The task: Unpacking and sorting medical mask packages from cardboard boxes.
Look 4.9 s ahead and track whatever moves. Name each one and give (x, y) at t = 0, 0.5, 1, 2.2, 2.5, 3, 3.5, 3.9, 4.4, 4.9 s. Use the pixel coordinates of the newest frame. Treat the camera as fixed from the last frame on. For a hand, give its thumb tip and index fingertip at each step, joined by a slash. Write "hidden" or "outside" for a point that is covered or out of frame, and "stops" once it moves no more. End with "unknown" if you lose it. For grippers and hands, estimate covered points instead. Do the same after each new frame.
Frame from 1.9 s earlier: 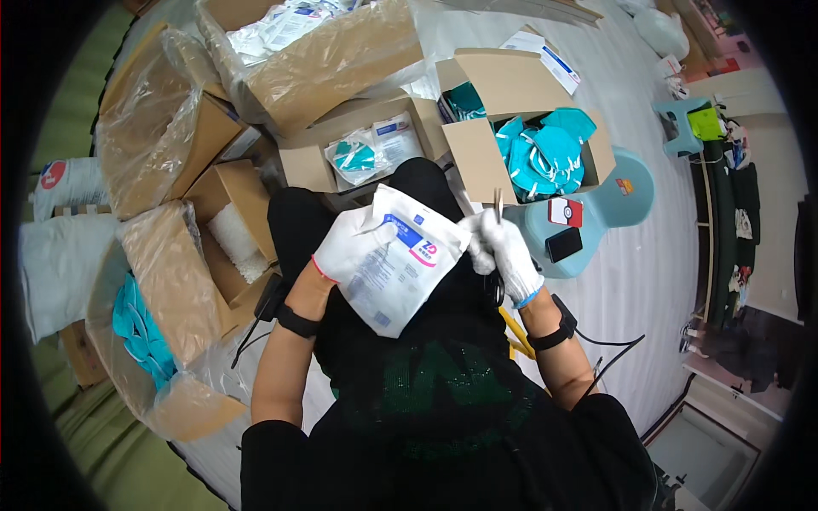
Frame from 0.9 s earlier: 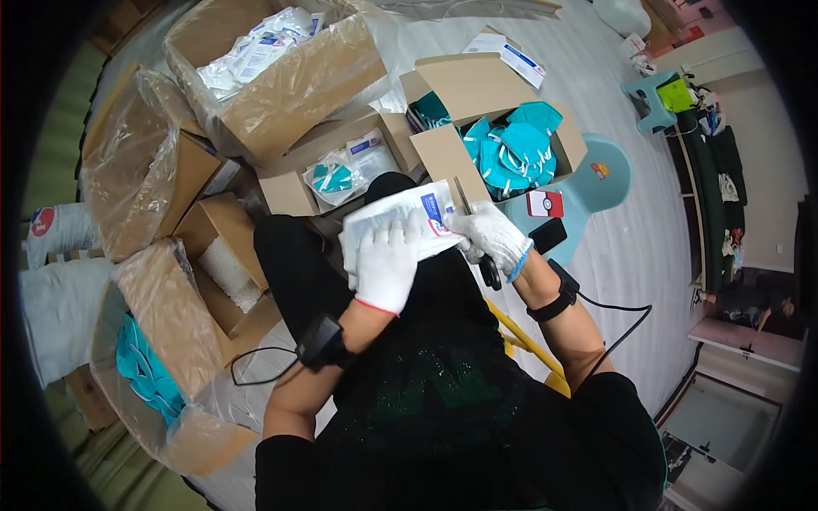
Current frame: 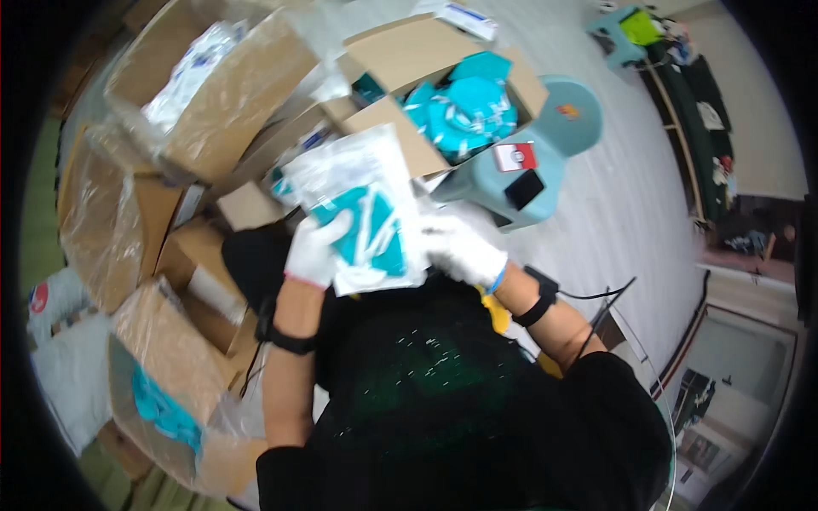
bunch of mask packets: (362, 211) (372, 208) (368, 121) (367, 162) (374, 164) (331, 200) (355, 226) (372, 225) (382, 244) (398, 222)
black-handled scissors: (440, 264) (423, 282) (441, 190) (401, 199) (402, 215) (438, 217) hidden hidden hidden hidden
cardboard box of teal masks: (447, 105) (447, 105) (447, 105) (447, 105) (447, 105) (447, 105) (447, 105) (447, 105) (447, 105) (431, 108)
left hand: (347, 215)/(361, 202) (349, 208)/(357, 194) (341, 156)/(343, 134) (351, 190)/(345, 171) (343, 195)/(344, 177) (323, 202)/(325, 185) (341, 230)/(343, 212) (362, 226)/(367, 208) (382, 195)/(374, 199) (391, 187)/(382, 204)
right hand: (411, 241)/(398, 237) (415, 285)/(402, 276) (442, 218)/(439, 200) (395, 212)/(401, 207) (401, 235)/(406, 216) (444, 241)/(441, 203) (472, 128)/(475, 122) (381, 156)/(370, 146) (367, 179)/(373, 184) (390, 96)/(408, 96)

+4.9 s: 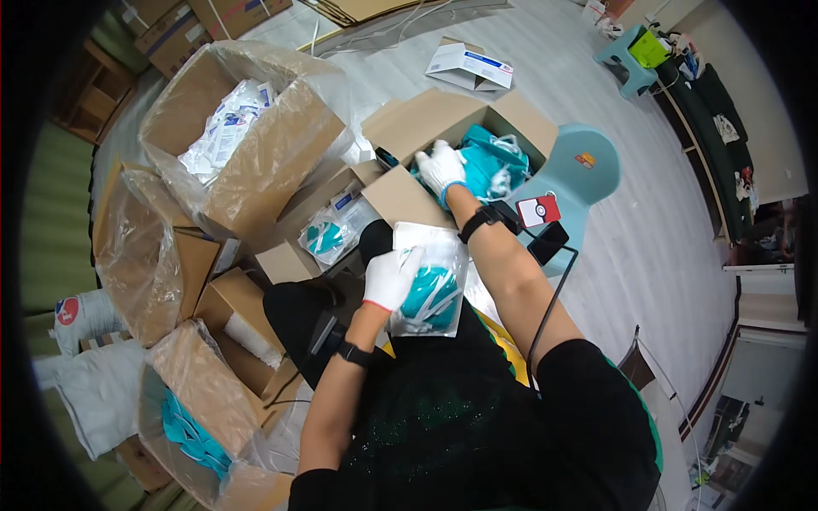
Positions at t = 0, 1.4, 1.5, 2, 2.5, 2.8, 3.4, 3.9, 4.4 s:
bunch of mask packets: (428, 281) (399, 246) (413, 263) (437, 195) (466, 157) (464, 152) (473, 165) (466, 150) (485, 183)
cardboard box of teal masks: (458, 166) (436, 149) stops
left hand: (421, 249)/(413, 263) (402, 248)/(391, 257) (398, 251)/(388, 262) (391, 156)/(406, 171) (398, 159)/(429, 183) (390, 175)/(409, 193) (409, 186)/(410, 188) (415, 194)/(418, 198) (427, 158)/(435, 166)
right hand: (418, 155)/(436, 153) (411, 164)/(405, 173) (434, 137)/(428, 141) (499, 207)/(483, 231) (506, 140)/(505, 164) (501, 114)/(503, 135) (498, 117)/(500, 140) (509, 131)/(509, 155) (534, 171)/(534, 186)

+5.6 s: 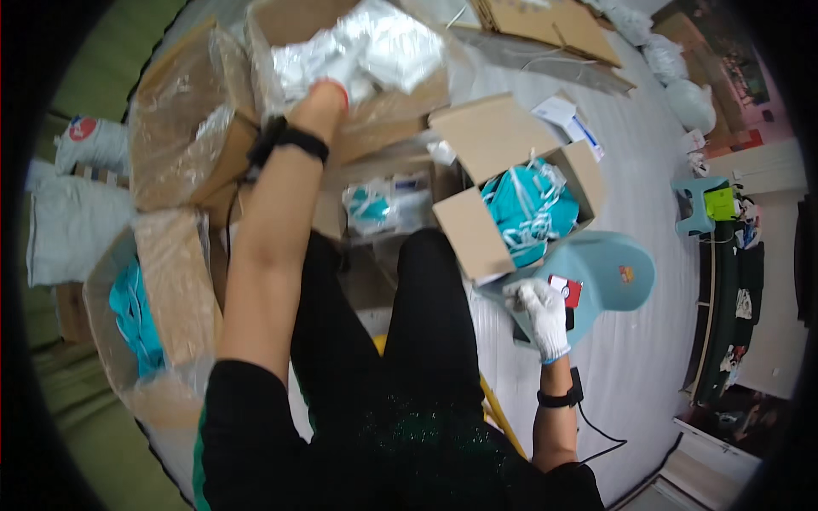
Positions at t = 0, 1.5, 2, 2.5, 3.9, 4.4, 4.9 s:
bunch of mask packets: (386, 204) (393, 204) (410, 212) (410, 208) (352, 274) (689, 306) (383, 305)
left hand: (364, 57)/(371, 64) (403, 191)/(381, 185) (419, 191)/(404, 188) (411, 194)/(403, 192) (327, 265)/(304, 224) (269, 249)/(291, 237) (413, 348)/(413, 299)
right hand: (523, 290)/(513, 296) (445, 301)/(443, 314) (442, 296)/(440, 310) (441, 294)/(440, 310) (418, 279)/(416, 275) (486, 279)/(485, 269) (428, 306)/(434, 332)

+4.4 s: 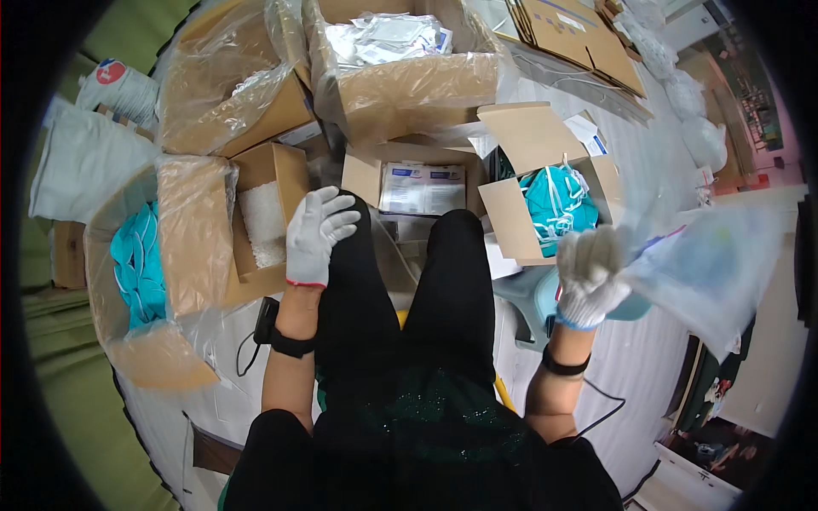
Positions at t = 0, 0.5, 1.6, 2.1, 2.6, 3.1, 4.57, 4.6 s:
bunch of mask packets: (703, 268) (423, 263) (433, 282) (433, 281) (432, 281) (488, 261) (480, 300) (478, 299)
black-handled scissors: hidden hidden hidden hidden hidden (552, 214) (504, 221) (507, 224)
left hand: (317, 198)/(337, 193) (446, 317)/(454, 265) (411, 278)/(426, 262) (413, 274)/(423, 258) (417, 270)/(419, 262) (479, 235)/(483, 225) (472, 277)/(470, 272) (471, 280)/(471, 274)
right hand: (528, 249)/(524, 242) (463, 276)/(467, 303) (589, 198)/(589, 189) (557, 233)/(557, 235) (571, 219)/(568, 215) (587, 202)/(587, 203) (517, 240)/(499, 232) (522, 237)/(503, 232)

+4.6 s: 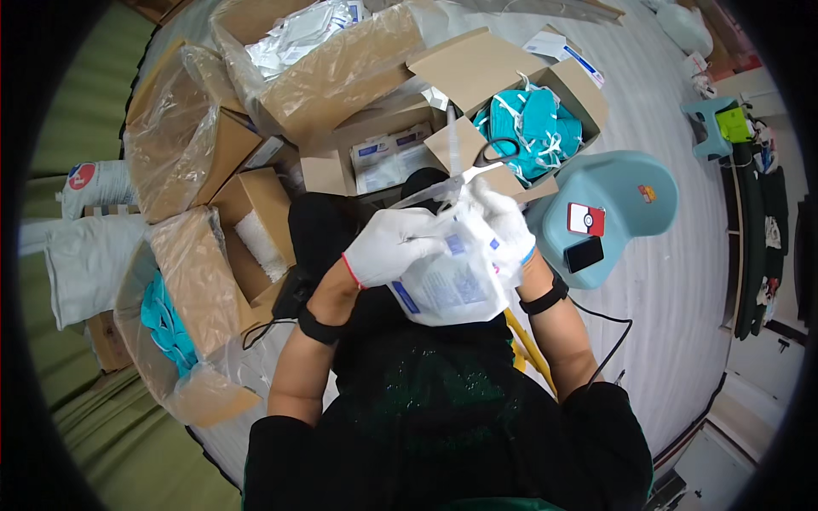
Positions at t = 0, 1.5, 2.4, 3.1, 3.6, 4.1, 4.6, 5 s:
bunch of mask packets: (450, 266) (431, 326) (345, 200) (377, 229) (411, 275) (467, 246) (480, 164) (520, 144)
black-handled scissors: (463, 174) (423, 243) (413, 261) (464, 251) (468, 201) (530, 156) (617, 216) (595, 173)
left hand: (435, 248)/(437, 239) (424, 311)/(422, 300) (347, 215)/(346, 209) (364, 218)/(369, 209) (407, 266)/(395, 259) (459, 242)/(455, 239) (454, 121)/(462, 137) (477, 105)/(481, 132)
right hand: (485, 182)/(461, 184) (448, 263)/(420, 262) (412, 281)/(412, 281) (471, 280)/(457, 248) (447, 235)/(447, 226) (508, 167)/(504, 165) (572, 207)/(603, 170) (577, 168)/(576, 159)

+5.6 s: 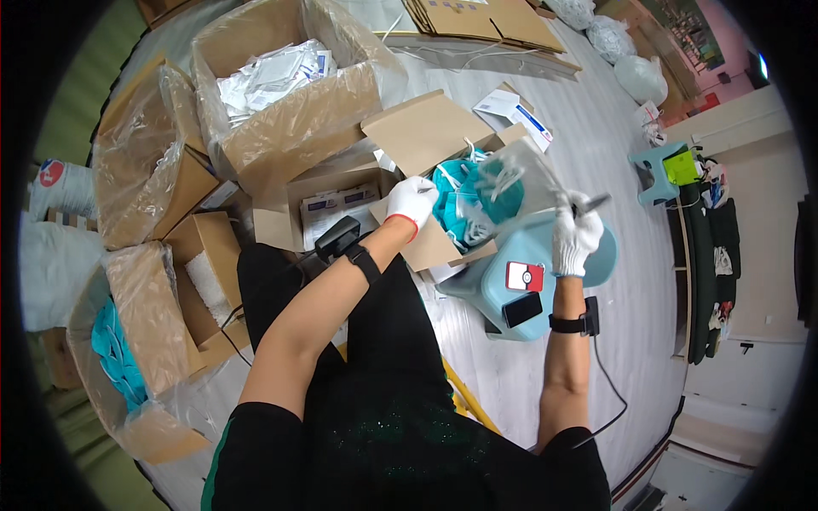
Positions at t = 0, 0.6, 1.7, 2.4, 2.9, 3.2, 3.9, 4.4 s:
bunch of mask packets: (514, 185) (605, 185) (283, 71) hidden hidden hidden hidden hidden
bunch of mask packets: (321, 217) (321, 217) (321, 217) (329, 224) (317, 196) (304, 263) (332, 295) (322, 285)
black-handled scissors: (582, 208) (644, 245) (445, 283) (433, 307) (418, 293) (367, 231) (398, 287) (368, 333)
left hand: (431, 191)/(430, 190) (479, 177)/(475, 177) (306, 107)/(311, 116) (337, 219)/(324, 229) (312, 198)/(311, 197) (321, 248)/(322, 240) (325, 304)/(317, 302) (319, 291)/(313, 284)
right hand: (564, 198)/(565, 198) (634, 218)/(628, 222) (411, 289)/(407, 290) (397, 315)/(395, 313) (388, 290)/(383, 277) (344, 258)/(357, 223) (408, 315)/(400, 296) (373, 361)/(369, 344)

